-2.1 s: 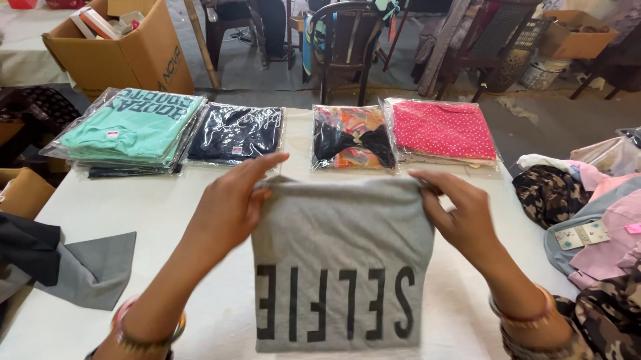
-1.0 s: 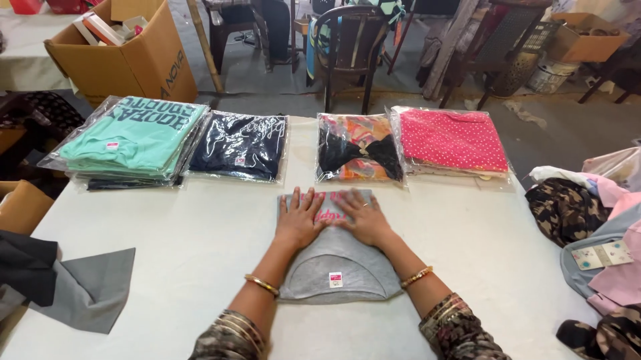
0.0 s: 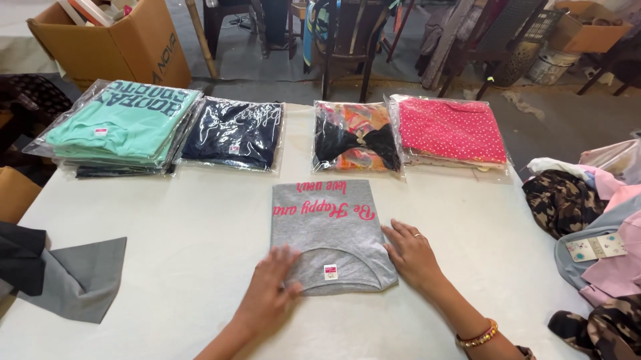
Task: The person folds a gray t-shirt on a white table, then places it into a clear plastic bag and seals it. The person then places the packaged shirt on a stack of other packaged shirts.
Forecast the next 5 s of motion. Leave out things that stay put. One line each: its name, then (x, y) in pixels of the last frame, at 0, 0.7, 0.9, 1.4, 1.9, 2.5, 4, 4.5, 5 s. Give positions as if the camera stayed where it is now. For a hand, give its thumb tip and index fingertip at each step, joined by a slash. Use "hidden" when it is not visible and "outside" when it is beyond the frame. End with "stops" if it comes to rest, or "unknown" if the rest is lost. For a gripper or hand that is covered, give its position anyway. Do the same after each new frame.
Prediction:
gray t-shirt with pink lettering: (330, 236) (327, 230) (327, 235) (314, 213) (255, 241) (246, 243) stops
left hand: (299, 286)/(295, 252) (288, 190)/(276, 167) (290, 220)/(271, 182) (268, 217)/(266, 185) (206, 278)/(184, 248) (386, 315)/(397, 270) unknown
right hand: (383, 245)/(382, 223) (360, 198)/(367, 188) (362, 210)/(369, 185) (352, 207)/(340, 174) (326, 218)/(323, 190) (636, 287)/outside (399, 232)/(398, 212) stops

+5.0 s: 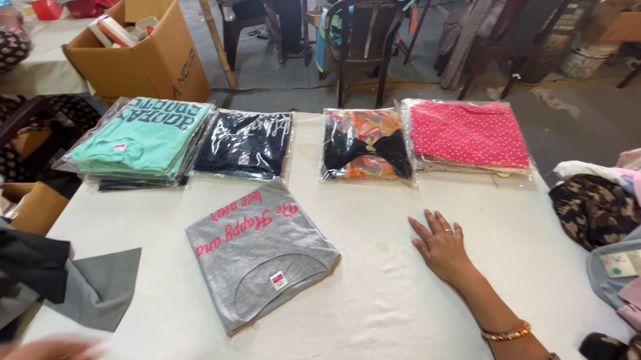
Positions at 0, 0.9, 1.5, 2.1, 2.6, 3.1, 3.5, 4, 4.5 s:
gray t-shirt with pink lettering: (261, 253) (261, 253) (261, 253) (264, 254) (396, 185) (398, 234) (399, 229) (359, 244) (363, 249)
clear plastic bag: hidden (373, 257) (405, 251) (405, 251) (405, 251) (405, 251) (402, 246) (362, 265) (363, 266)
right hand: (414, 240)/(411, 219) (430, 224)/(436, 195) (351, 246)/(343, 218) (301, 241)/(287, 221) (444, 180)/(436, 154) (438, 235)/(445, 212) (434, 233)/(432, 212) (402, 227)/(393, 209) (408, 243)/(392, 219)

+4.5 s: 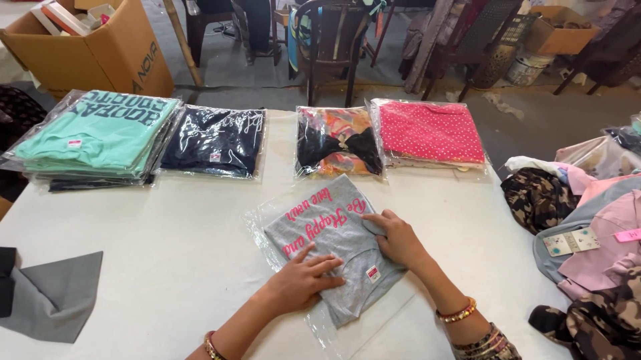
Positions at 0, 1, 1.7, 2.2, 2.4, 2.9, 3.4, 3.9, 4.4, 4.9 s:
gray t-shirt with pink lettering: (335, 245) (329, 235) (370, 206) (384, 207) (381, 209) (381, 212) (380, 212) (390, 204) (342, 259) (323, 262)
clear plastic bag: (335, 262) (336, 270) (336, 270) (338, 268) (272, 254) (267, 253) (265, 242) (269, 246) (237, 241) (223, 242)
left hand: (316, 293)/(342, 280) (259, 201)/(262, 198) (236, 207)/(231, 199) (274, 200)/(274, 181) (237, 197)/(230, 184) (312, 279)/(329, 247) (312, 277)/(328, 248) (310, 275)/(325, 268) (283, 255)/(298, 228) (270, 257)/(274, 255)
right hand: (378, 238)/(363, 215) (353, 256)/(346, 241) (404, 221)/(392, 207) (416, 212)/(406, 200) (414, 215)/(402, 204) (413, 222)/(399, 210) (413, 223)/(397, 211) (421, 218)/(403, 203) (385, 268)/(360, 265) (366, 279)/(343, 279)

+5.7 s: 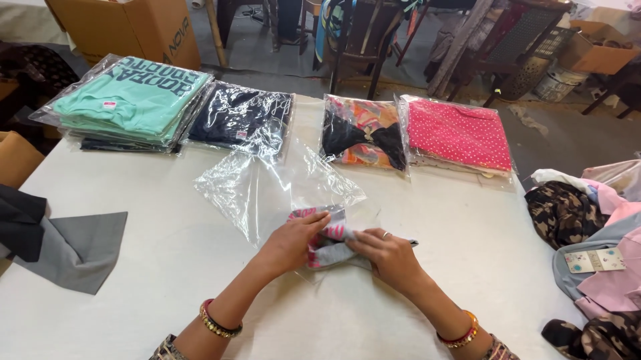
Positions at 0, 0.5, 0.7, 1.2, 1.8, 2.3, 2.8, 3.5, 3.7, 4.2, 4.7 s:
gray t-shirt with pink lettering: (335, 242) (353, 258) (351, 257) (352, 255) (358, 244) (359, 241) (355, 242) (340, 231) (332, 225) (328, 225) (302, 204)
left hand: (304, 247)/(328, 213) (304, 246)/(327, 212) (303, 246)/(327, 212) (305, 239)/(326, 206) (308, 240)/(326, 210) (305, 243)/(325, 213) (307, 250)/(327, 217) (350, 278)/(363, 270) (359, 247)/(360, 240) (322, 233)/(325, 226) (311, 231)/(329, 204)
right hand: (368, 255)/(350, 244) (381, 225)/(370, 217) (363, 222)/(367, 217) (363, 227)/(340, 214) (318, 282)/(311, 255) (324, 258)/(324, 249) (318, 249)/(320, 243) (401, 237)/(388, 219) (386, 249)/(378, 228) (378, 256)/(371, 241) (347, 230)/(346, 215)

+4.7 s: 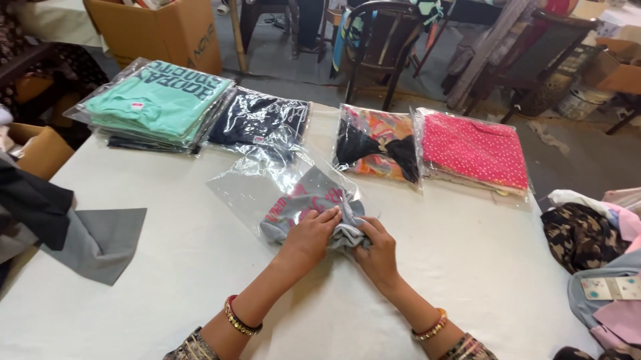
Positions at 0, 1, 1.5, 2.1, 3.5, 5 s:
gray t-shirt with pink lettering: (312, 212) (305, 209) (292, 197) (316, 202) (284, 214) (270, 213)
clear plastic bag: (288, 200) (296, 208) (293, 207) (312, 204) (278, 207) (271, 209)
left hand: (321, 239)/(340, 213) (335, 247)/(351, 218) (336, 244)/(353, 216) (339, 247)/(359, 218) (344, 254)/(352, 229) (339, 247)/(347, 234)
right hand: (356, 240)/(356, 226) (348, 235)/(350, 226) (344, 214)/(337, 215) (372, 218)/(369, 209) (275, 229)/(261, 219) (256, 229)/(248, 198)

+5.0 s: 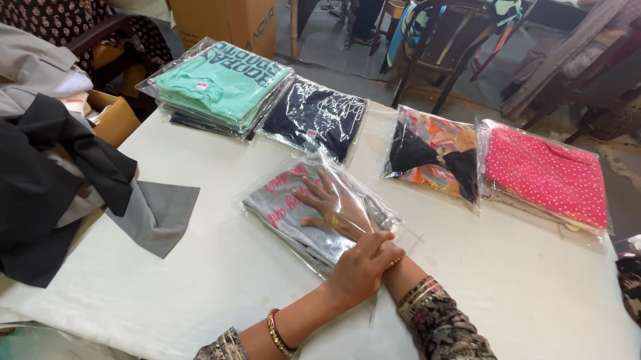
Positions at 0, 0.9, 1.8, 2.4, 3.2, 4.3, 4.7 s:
gray t-shirt with pink lettering: (316, 212) (322, 212) (385, 220) (376, 216) (377, 218) (366, 228) (374, 223)
clear plastic bag: (322, 212) (328, 215) (388, 224) (382, 224) (383, 227) (371, 246) (378, 243)
left hand: (389, 263)/(400, 252) (386, 265)/(403, 255) (399, 291)/(431, 276) (402, 297)/(423, 285) (395, 299)/(422, 286) (376, 281)/(382, 237) (366, 295)/(377, 243)
right hand: (301, 227)/(296, 193) (310, 191)/(311, 164) (376, 201)/(387, 173) (325, 213)/(326, 188) (380, 255)/(379, 222) (369, 222)/(373, 205) (364, 205)/(382, 178)

